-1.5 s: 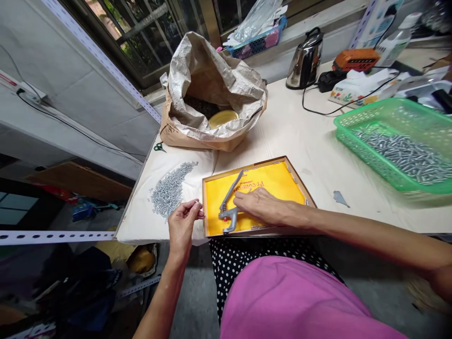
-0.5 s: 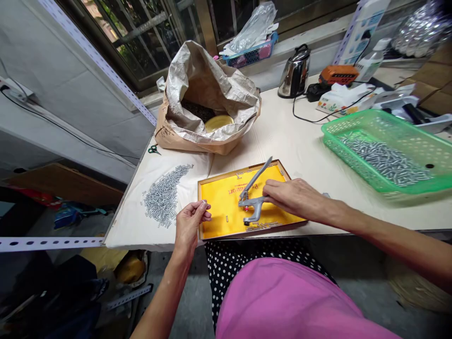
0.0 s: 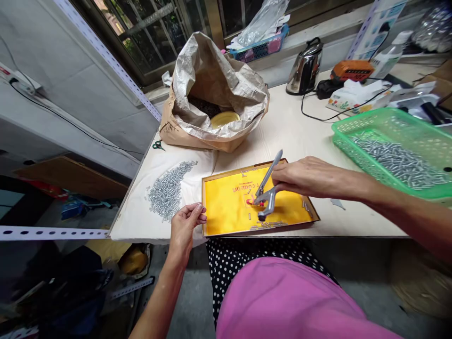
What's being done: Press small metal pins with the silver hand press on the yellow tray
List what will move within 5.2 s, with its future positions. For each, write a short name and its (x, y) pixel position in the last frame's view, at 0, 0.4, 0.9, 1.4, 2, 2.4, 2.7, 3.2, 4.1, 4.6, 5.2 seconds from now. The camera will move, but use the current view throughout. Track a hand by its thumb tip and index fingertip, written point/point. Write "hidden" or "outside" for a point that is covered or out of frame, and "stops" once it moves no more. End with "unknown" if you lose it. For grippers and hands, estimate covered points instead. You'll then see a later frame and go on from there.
silver hand press: (268, 194) (239, 202) (240, 201) (241, 202) (241, 201) (241, 201) (245, 198) (250, 199) (241, 207) (241, 205) (246, 198)
left hand: (206, 205)/(202, 206) (224, 201)/(220, 204) (233, 211)/(229, 218) (238, 212)/(231, 219) (240, 212)/(228, 220) (238, 211)/(228, 220) (246, 210)/(241, 191) (250, 204)/(248, 200) (216, 201)/(219, 200) (187, 208)/(189, 215) (234, 202)/(236, 204)
right hand: (269, 189)/(274, 190) (247, 200)/(251, 201) (254, 204)/(250, 205) (252, 203)/(250, 205) (256, 205)/(245, 177) (255, 204)/(248, 182) (255, 206)/(252, 189) (255, 201)/(256, 200) (263, 184)/(262, 187) (251, 211)/(256, 212) (260, 200)/(261, 205)

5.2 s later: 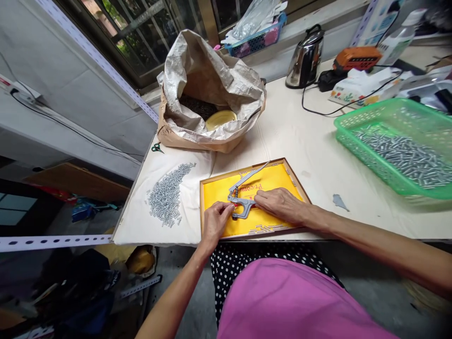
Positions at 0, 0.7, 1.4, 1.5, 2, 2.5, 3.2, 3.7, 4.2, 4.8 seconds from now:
silver hand press: (245, 201) (246, 200) (246, 201) (246, 202) (254, 197) (258, 196) (243, 204) stops
left hand: (233, 205)/(234, 207) (234, 210)/(234, 217) (235, 212)/(232, 221) (234, 211)/(232, 221) (256, 207)/(257, 186) (258, 200)/(258, 198) (198, 195)/(202, 196) (177, 201)/(180, 206) (176, 195)/(177, 198) (222, 202)/(219, 205)
right hand: (259, 203)/(260, 207) (258, 201)/(259, 204) (257, 209)/(253, 181) (258, 208)/(253, 181) (265, 210)/(261, 188) (263, 199)/(263, 195) (267, 184)/(266, 189) stops

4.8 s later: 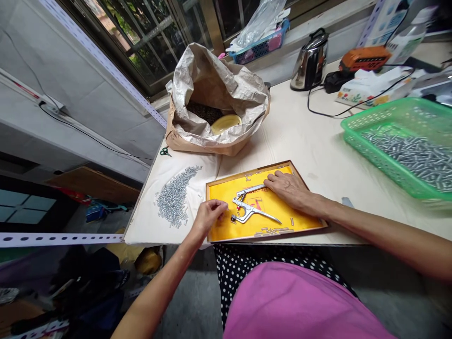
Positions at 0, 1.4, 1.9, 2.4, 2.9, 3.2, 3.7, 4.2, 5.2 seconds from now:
silver hand press: (249, 207) (249, 210) (249, 209) (258, 199) (257, 197) (251, 199) (245, 201) (260, 181) (241, 205)
left hand: (227, 203)/(224, 207) (236, 217)/(235, 221) (240, 215)/(238, 211) (265, 205)/(260, 196) (260, 200)/(256, 201) (259, 199)/(255, 188) (219, 194)/(221, 199) (243, 198)/(246, 200) (203, 199)/(203, 200)
right hand: (271, 187)/(270, 190) (268, 223)/(259, 188) (271, 217)/(260, 192) (262, 202)/(259, 192) (263, 197)/(262, 198) (259, 199)/(256, 188) (261, 198)/(260, 202) (284, 185)/(281, 186) (246, 216)/(243, 217)

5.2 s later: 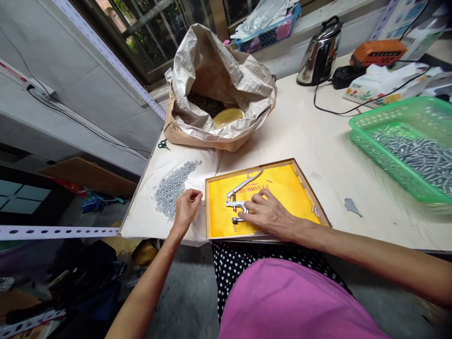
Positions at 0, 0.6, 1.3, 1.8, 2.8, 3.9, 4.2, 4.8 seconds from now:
silver hand press: (241, 202) (245, 202) (244, 204) (244, 205) (244, 203) (251, 194) (248, 197) (262, 190)
left hand: (202, 195)/(202, 196) (230, 207)/(226, 207) (235, 213)/(233, 217) (235, 215)/(234, 218) (235, 213)/(232, 219) (258, 205)/(260, 201) (270, 214)/(270, 214) (182, 186)/(185, 188)
right hand: (246, 214)/(242, 214) (261, 207)/(262, 210) (264, 206)/(260, 210) (265, 208)/(260, 210) (256, 207)/(255, 187) (260, 199)/(261, 187) (271, 180)/(273, 182) (293, 169)/(293, 173)

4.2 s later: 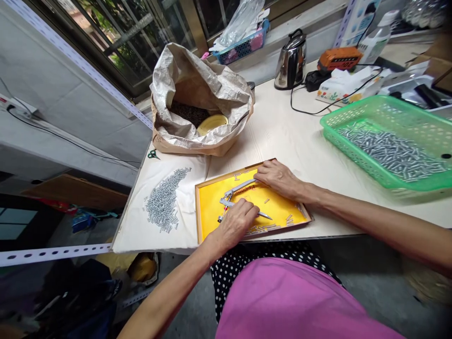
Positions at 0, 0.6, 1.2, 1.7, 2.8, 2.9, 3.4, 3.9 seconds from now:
silver hand press: (235, 200) (247, 192) (241, 215) (239, 219) (239, 222) (239, 223) (239, 222) hidden
left hand: (255, 214)/(256, 214) (172, 194)/(175, 196) (178, 188)/(180, 190) unknown
right hand: (255, 181)/(258, 182) (272, 169)/(274, 173) (261, 189)/(262, 192) (259, 193)/(260, 196) (259, 198)/(260, 199) stops

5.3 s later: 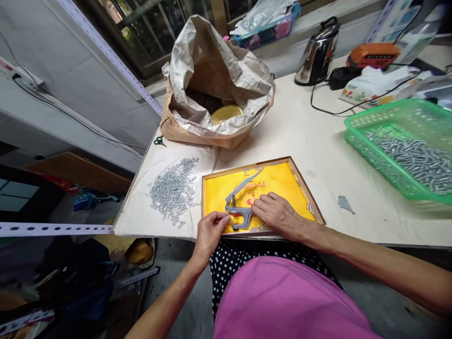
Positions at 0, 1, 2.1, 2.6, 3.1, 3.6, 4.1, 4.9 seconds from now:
silver hand press: (244, 209) (243, 209) (243, 207) (254, 201) (247, 200) (249, 205) (249, 206) (251, 182)
left hand: (231, 216)/(230, 218) (235, 218)/(232, 225) (242, 215)/(237, 203) (255, 209)/(249, 198) (255, 211)/(256, 210) (217, 202)/(222, 200) (192, 209)/(195, 211) (235, 206)/(232, 209)
right hand: (256, 209)/(255, 213) (253, 208)/(252, 210) (255, 209)/(250, 194) (257, 204)/(257, 198) (257, 200)/(255, 191) (268, 181)/(265, 183) (255, 210)/(259, 209) (260, 188)/(262, 191)

